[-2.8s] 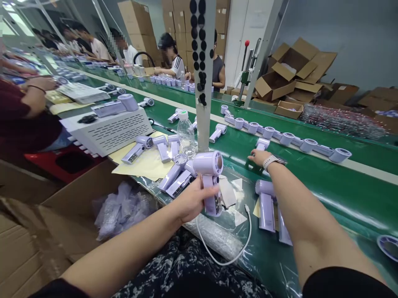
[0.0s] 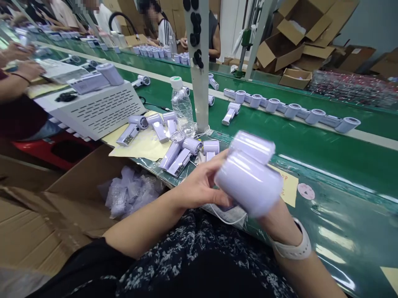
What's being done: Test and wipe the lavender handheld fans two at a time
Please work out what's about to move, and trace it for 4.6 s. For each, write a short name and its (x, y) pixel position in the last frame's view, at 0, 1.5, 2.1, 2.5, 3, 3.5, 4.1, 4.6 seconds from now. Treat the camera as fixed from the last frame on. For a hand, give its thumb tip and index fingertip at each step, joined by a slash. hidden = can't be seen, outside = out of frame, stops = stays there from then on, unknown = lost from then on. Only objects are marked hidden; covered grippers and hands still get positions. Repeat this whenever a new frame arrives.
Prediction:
lavender handheld fan: hidden (225, 163) (227, 166) (229, 169) (230, 169) (231, 170) (233, 171) hidden
lavender handheld fan: (249, 184) (264, 183) (262, 185) (268, 189) (269, 185) (268, 187) (269, 187) (276, 193)
right hand: (246, 185)/(243, 166) (261, 192)/(254, 186) (258, 194)/(255, 183) (265, 196)/(255, 187) (264, 192)/(258, 186) (264, 192)/(258, 187) (270, 190)/(258, 190) (284, 194)/(269, 191)

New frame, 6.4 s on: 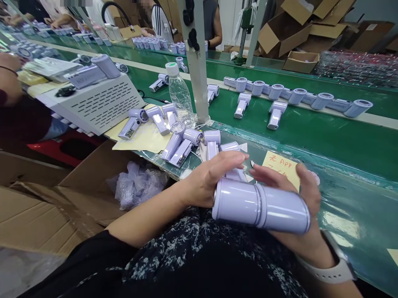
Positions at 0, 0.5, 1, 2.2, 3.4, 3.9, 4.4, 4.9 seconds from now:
lavender handheld fan: (236, 201) (231, 160) (214, 141) (278, 187) hidden hidden hidden hidden
lavender handheld fan: (284, 210) (338, 199) (396, 218) hidden hidden hidden hidden hidden
lavender handheld fan: (276, 114) (276, 114) (276, 114) (276, 114) (272, 112) (234, 141) (150, 181) (120, 161)
lavender handheld fan: (243, 104) (243, 104) (243, 104) (243, 104) (261, 112) (217, 149) (137, 195) (113, 179)
clear plastic bottle: (180, 95) (180, 95) (180, 95) (180, 95) (180, 95) (180, 95) (180, 95) (192, 98)
left hand: (240, 192)/(247, 166) (238, 143)/(226, 120) (221, 120)/(219, 87) (286, 215)/(275, 160) (238, 157)/(242, 155) (205, 142)/(231, 154) (139, 180)/(168, 193) (106, 171)/(143, 177)
right hand: (262, 217)/(304, 173) (362, 175)/(356, 152) (397, 211)/(358, 163) (262, 203)/(278, 156) (263, 125)/(267, 125) (234, 184)/(232, 167) (185, 114)/(197, 94) (185, 104)/(191, 103)

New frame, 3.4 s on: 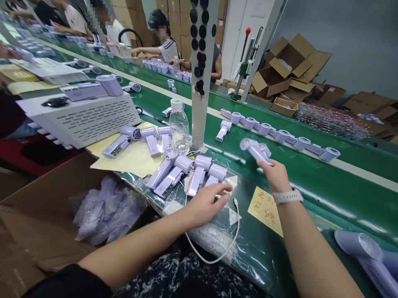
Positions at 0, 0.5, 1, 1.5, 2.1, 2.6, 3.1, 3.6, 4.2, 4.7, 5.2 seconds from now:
lavender handheld fan: (264, 152) (231, 190) (136, 236) (105, 201) (123, 193) (131, 189) (108, 197) (117, 197) (146, 206) (137, 218) (137, 206)
lavender handheld fan: (254, 151) (212, 194) (116, 249) (88, 220) (106, 211) (115, 205) (94, 216) (106, 210) (136, 217) (132, 225) (131, 230)
clear plastic bottle: (179, 128) (179, 128) (179, 128) (202, 144) (158, 269) (154, 268) (159, 175) (162, 131) stops
white wiping cloth: hidden hidden hidden hidden hidden hidden hidden hidden (192, 186) (201, 186) (201, 188)
left hand: (231, 196)/(234, 192) (201, 183)/(225, 195) (120, 220)/(151, 239) (81, 206)/(124, 214) (101, 198)/(130, 202) (112, 194)/(133, 201) (87, 206)/(126, 204) (99, 195)/(132, 201) (143, 193)/(164, 207) (140, 202)/(171, 207) (139, 205)/(173, 206)
right hand: (255, 161)/(258, 161) (225, 233)/(225, 209) (183, 145)/(197, 126) (188, 146)/(193, 142) (170, 208)/(161, 222) (167, 214)/(159, 227) unknown

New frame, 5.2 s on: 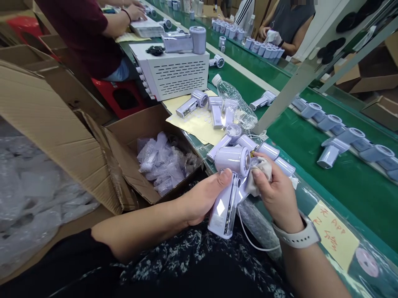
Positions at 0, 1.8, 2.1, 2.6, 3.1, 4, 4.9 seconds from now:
lavender handheld fan: (245, 170) (279, 179) (274, 173) (270, 182) (254, 164) (351, 177) (344, 181)
lavender handheld fan: (228, 187) (246, 195) (254, 200) (266, 223) (229, 167) (319, 174) (307, 184)
white wiping cloth: (260, 173) (298, 186) (295, 181) (299, 183) (294, 182) stops
white charging cable: (261, 249) (261, 249) (261, 249) (261, 249) (261, 249) (274, 261) (268, 260)
left hand: (233, 168)/(247, 180) (260, 201)/(260, 208) (280, 224)/(262, 231) (261, 267)/(271, 201) (225, 166)/(237, 168) (324, 169)/(313, 185) (300, 170)/(306, 192)
right hand: (252, 167)/(251, 156) (299, 181)/(284, 155) (291, 176)/(281, 159) (295, 175)/(278, 164) (301, 188)/(300, 190) (317, 224)/(294, 237) (312, 221)/(293, 243)

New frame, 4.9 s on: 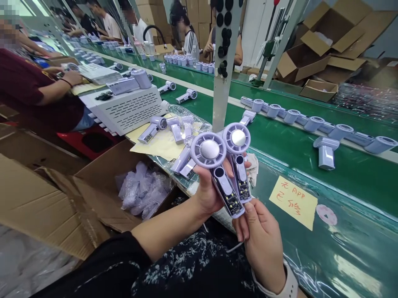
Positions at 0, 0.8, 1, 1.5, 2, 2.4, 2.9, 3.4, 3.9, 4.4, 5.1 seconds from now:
lavender handheld fan: (239, 159) (284, 187) (310, 194) (284, 196) (286, 199) (281, 200) (284, 202) (288, 202) (272, 206) (230, 178) (233, 171)
lavender handheld fan: (216, 170) (236, 181) (241, 168) (252, 181) (249, 180) (244, 180) (248, 183) (246, 183) (251, 204) (210, 184) (217, 176)
lavender handheld fan: (326, 151) (326, 151) (326, 151) (326, 151) (326, 151) (326, 151) (326, 151) (326, 151) (326, 151) (378, 163) (272, 164)
white charging cable: (235, 248) (241, 235) stops
left hand: (196, 162)/(228, 176) (246, 190)/(249, 181) (245, 179)/(250, 170) (261, 210)/(256, 190) (257, 213)/(255, 190) (253, 199)/(248, 184) (259, 201)/(252, 188) (256, 200)/(251, 187) (241, 178)/(255, 208) (193, 173)/(219, 189) (207, 165)/(228, 181)
right hand: (247, 197)/(243, 222) (269, 207)/(268, 189) (287, 205)/(284, 191) (272, 212)/(268, 193) (277, 216)/(268, 203) (278, 213)/(265, 203) (280, 210)/(267, 206) (284, 211)/(272, 205) (274, 207)/(263, 189) (339, 152)/(340, 148) (262, 175)/(267, 172)

